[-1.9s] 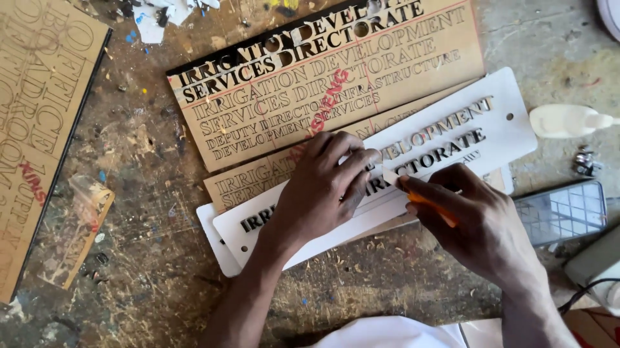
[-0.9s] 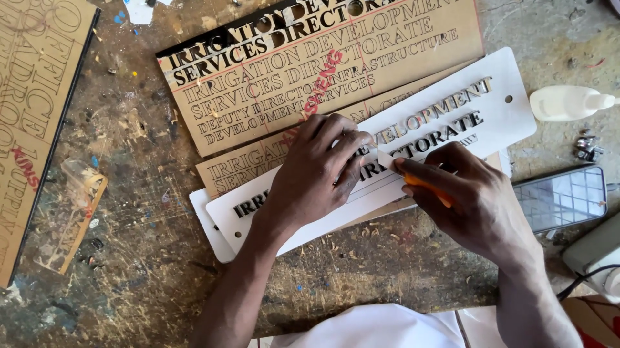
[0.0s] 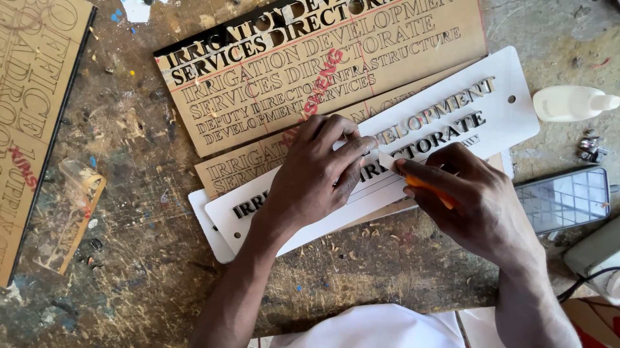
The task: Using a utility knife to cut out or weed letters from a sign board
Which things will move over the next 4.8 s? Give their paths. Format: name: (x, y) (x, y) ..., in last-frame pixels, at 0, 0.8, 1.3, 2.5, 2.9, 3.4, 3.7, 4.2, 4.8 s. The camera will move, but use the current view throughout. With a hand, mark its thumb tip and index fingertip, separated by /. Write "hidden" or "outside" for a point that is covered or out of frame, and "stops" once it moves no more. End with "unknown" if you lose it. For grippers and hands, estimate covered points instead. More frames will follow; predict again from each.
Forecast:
orange utility knife: (424, 186) (422, 187) (424, 187) (424, 181) stops
left hand: (365, 159)/(375, 138) (354, 164)/(375, 146) (354, 164)/(376, 143) (366, 151)/(376, 126) (365, 152)/(377, 129) (366, 153)/(383, 126) (369, 152)/(376, 127) (370, 154)/(377, 133) (367, 153)/(380, 125)
right hand: (413, 192)/(400, 161) (409, 191)/(398, 162) (409, 191)/(402, 159) (412, 190)/(401, 154) (408, 187)/(399, 153) (409, 176)/(408, 144) (412, 187)/(401, 151) (407, 184)/(399, 150) (409, 184)/(405, 147)

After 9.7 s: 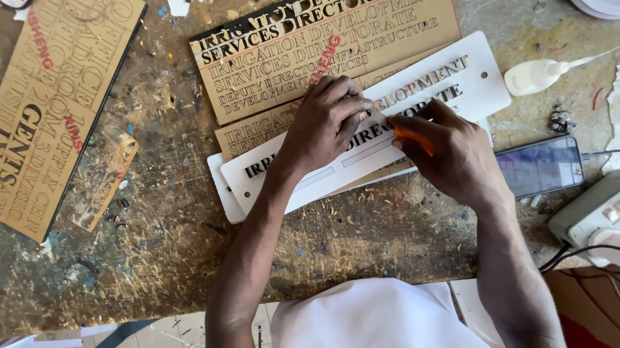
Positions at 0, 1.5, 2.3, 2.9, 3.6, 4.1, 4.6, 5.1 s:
orange utility knife: (411, 136) (439, 128) (463, 119) (429, 168) (425, 49) (376, 88) (352, 150) (382, 141)
left hand: (363, 116)/(371, 105) (349, 103)/(355, 105) (359, 129)/(361, 104) (369, 127)/(381, 107) (357, 121)/(349, 94) (352, 130)/(347, 97) (346, 131)/(351, 93) (346, 125)/(350, 95)
right hand: (400, 143)/(390, 117) (442, 90)/(435, 63) (481, 87)/(430, 63) (417, 129)/(394, 135) (387, 97)/(377, 98) (380, 115)/(368, 101) (390, 118)/(339, 117) (378, 118)/(354, 113)

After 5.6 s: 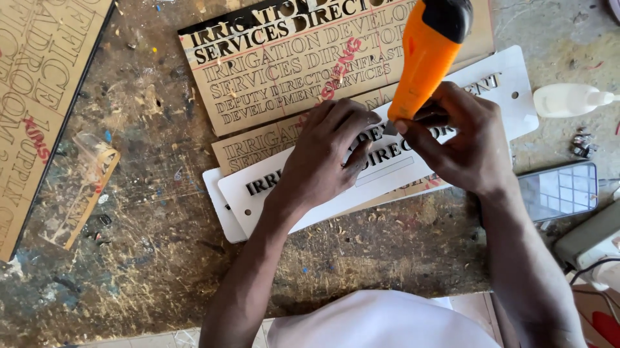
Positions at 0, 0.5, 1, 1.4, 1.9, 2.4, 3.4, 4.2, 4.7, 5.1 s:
orange utility knife: (424, 60) (414, 65) (416, 69) (416, 78) (415, 73) (429, 68) (420, 82) (460, 86) (548, 87) (572, 144)
left hand: (374, 145)/(376, 121) (372, 144)/(375, 121) (372, 144)/(376, 121) (368, 142)/(374, 121) (369, 144)/(375, 120) (371, 142)/(375, 121) (367, 144)/(376, 117) (364, 138)/(374, 113) (360, 122)/(360, 83) (378, 109)/(365, 106)
right hand: (397, 125)/(404, 106) (389, 127)/(398, 107) (390, 127)/(399, 105) (390, 128)/(401, 108) (388, 128)/(400, 107) (395, 126)/(403, 103) (388, 128)/(399, 108) (400, 121)/(416, 101) (463, 115)/(490, 85) (503, 107)/(537, 103)

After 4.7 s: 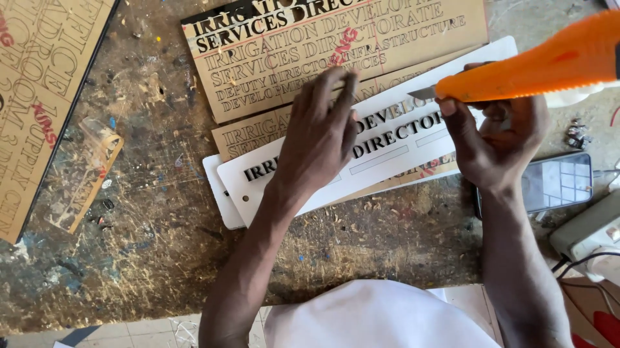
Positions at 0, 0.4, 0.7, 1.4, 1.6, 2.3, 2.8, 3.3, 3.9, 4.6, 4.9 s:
orange utility knife: (533, 72) (557, 127) (520, 133) (507, 110) (522, 130) (454, 169) (435, 159) (420, 182) stops
white sign board with raised letters: (376, 130) (376, 130) (376, 130) (371, 137) (360, 144) (355, 157) (354, 148) stops
left hand: (355, 112)/(354, 72) (372, 98)/(360, 95) (330, 78)/(359, 61) (395, 164)/(376, 105) (376, 173)/(365, 115) (429, 178)/(426, 135) (358, 123)/(364, 115) (378, 151)/(384, 131) (378, 153)/(379, 129) (379, 154)/(379, 133) (379, 155)/(382, 135)
right hand: (452, 101)/(478, 71) (491, 92)/(524, 88) (480, 119)/(512, 86) (463, 178)/(534, 59) (506, 219)/(529, 68) (475, 268)/(462, 123) (428, 182)/(437, 128) (420, 200)/(415, 164) stops

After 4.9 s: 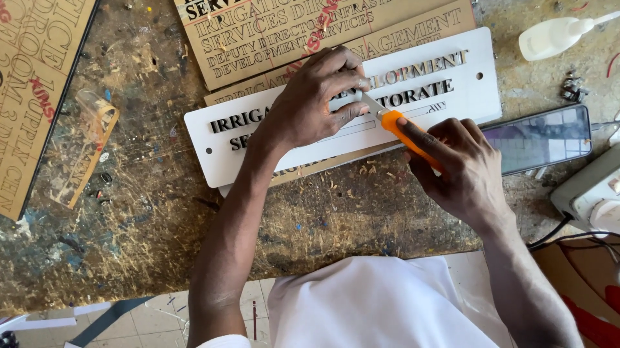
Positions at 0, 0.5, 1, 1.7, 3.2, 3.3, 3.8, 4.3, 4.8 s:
left hand: (368, 112)/(369, 90) (368, 106)/(367, 91) (366, 108)/(366, 88) (365, 109)/(365, 91) (349, 91)/(368, 84) (356, 88)/(370, 82) (345, 90)/(369, 76) (348, 88)/(378, 80) (349, 88)/(382, 82)
right hand: (411, 154)/(403, 122) (411, 152)/(404, 118) (410, 155)/(404, 122) (409, 155)/(402, 123) (410, 151)/(412, 119) (411, 149)/(413, 118) (411, 147)/(417, 115) (414, 150)/(421, 118) (415, 150)/(421, 122)

